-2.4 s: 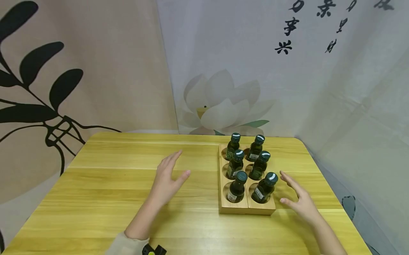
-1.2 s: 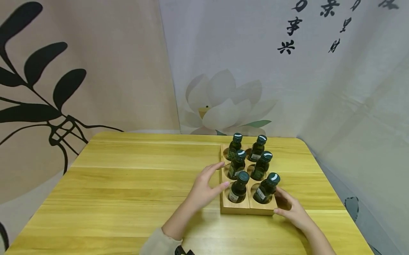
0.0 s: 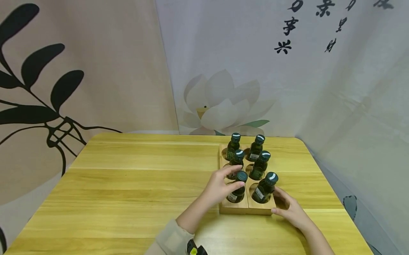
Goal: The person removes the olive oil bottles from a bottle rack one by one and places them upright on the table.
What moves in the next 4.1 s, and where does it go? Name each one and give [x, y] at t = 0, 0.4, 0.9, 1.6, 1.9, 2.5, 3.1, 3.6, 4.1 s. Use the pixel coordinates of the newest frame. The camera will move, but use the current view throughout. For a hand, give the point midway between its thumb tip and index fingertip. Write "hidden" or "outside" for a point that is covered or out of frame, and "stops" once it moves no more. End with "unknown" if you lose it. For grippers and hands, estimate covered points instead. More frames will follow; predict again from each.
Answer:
dark green olive oil bottle: [238, 189] [237, 189] [237, 188] [230, 174] [223, 163] [212, 144] [209, 140] [207, 145] [206, 149]
left hand: [240, 175] [240, 176] [240, 173] [232, 158] [224, 147] [212, 128] [208, 125] [206, 131] [206, 136]

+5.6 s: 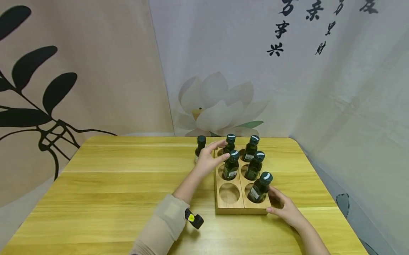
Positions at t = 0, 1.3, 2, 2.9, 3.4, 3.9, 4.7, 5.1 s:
dark green olive oil bottle: [231, 166] [232, 166] [230, 158] [202, 149] [187, 142] [186, 144] [186, 152] [186, 152]
left hand: [224, 147] [234, 152] [231, 144] [201, 132] [186, 126] [184, 129] [184, 137] [183, 137]

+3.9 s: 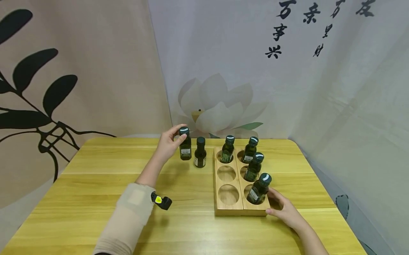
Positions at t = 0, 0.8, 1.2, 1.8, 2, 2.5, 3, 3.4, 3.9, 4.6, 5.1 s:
dark green olive oil bottle: [185, 145] [185, 153] stops
dark green olive oil bottle: [259, 190] [259, 190] [259, 190] [259, 190] [259, 190] [259, 190] [259, 190] [259, 190] [260, 190] [257, 181] [237, 167]
left hand: [183, 130] [183, 139] [182, 139] [180, 128] [185, 125] [216, 135] [247, 158] [258, 171] [264, 177] [262, 167] [240, 150]

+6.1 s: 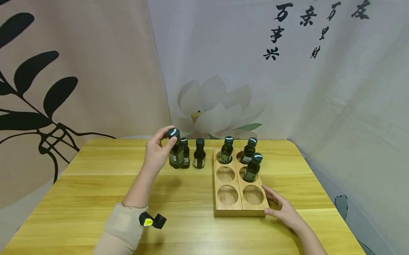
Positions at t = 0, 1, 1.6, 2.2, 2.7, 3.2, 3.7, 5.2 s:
dark green olive oil bottle: [176, 151] [166, 151] [167, 155] stops
dark green olive oil bottle: [252, 169] [252, 169] [252, 169] [252, 169] [252, 169] [252, 169] [252, 169] [247, 158]
left hand: [173, 132] [162, 135] [163, 140] [162, 141] [173, 131] [225, 145] [252, 155] [249, 140]

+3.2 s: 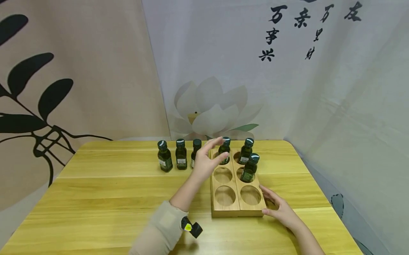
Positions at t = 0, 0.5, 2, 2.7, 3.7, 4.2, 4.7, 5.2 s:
dark green olive oil bottle: [250, 169] [250, 169] [244, 158] [215, 151] [196, 164] [196, 169] stops
left hand: [222, 145] [249, 155] [246, 140] [216, 133] [195, 147] [195, 154] [197, 151] [215, 142]

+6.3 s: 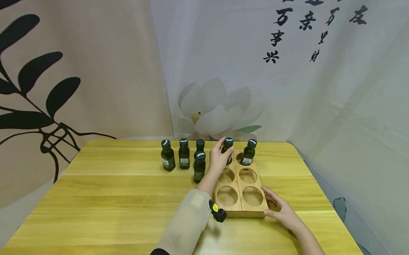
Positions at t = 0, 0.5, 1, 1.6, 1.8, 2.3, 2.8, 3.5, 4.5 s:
dark green olive oil bottle: [227, 152] [227, 152] [227, 150] [229, 140] [229, 138] [217, 134] [199, 134] [183, 145] [183, 168]
left hand: [226, 141] [227, 140] [227, 136] [231, 125] [230, 122] [218, 115] [198, 115] [180, 127] [180, 154]

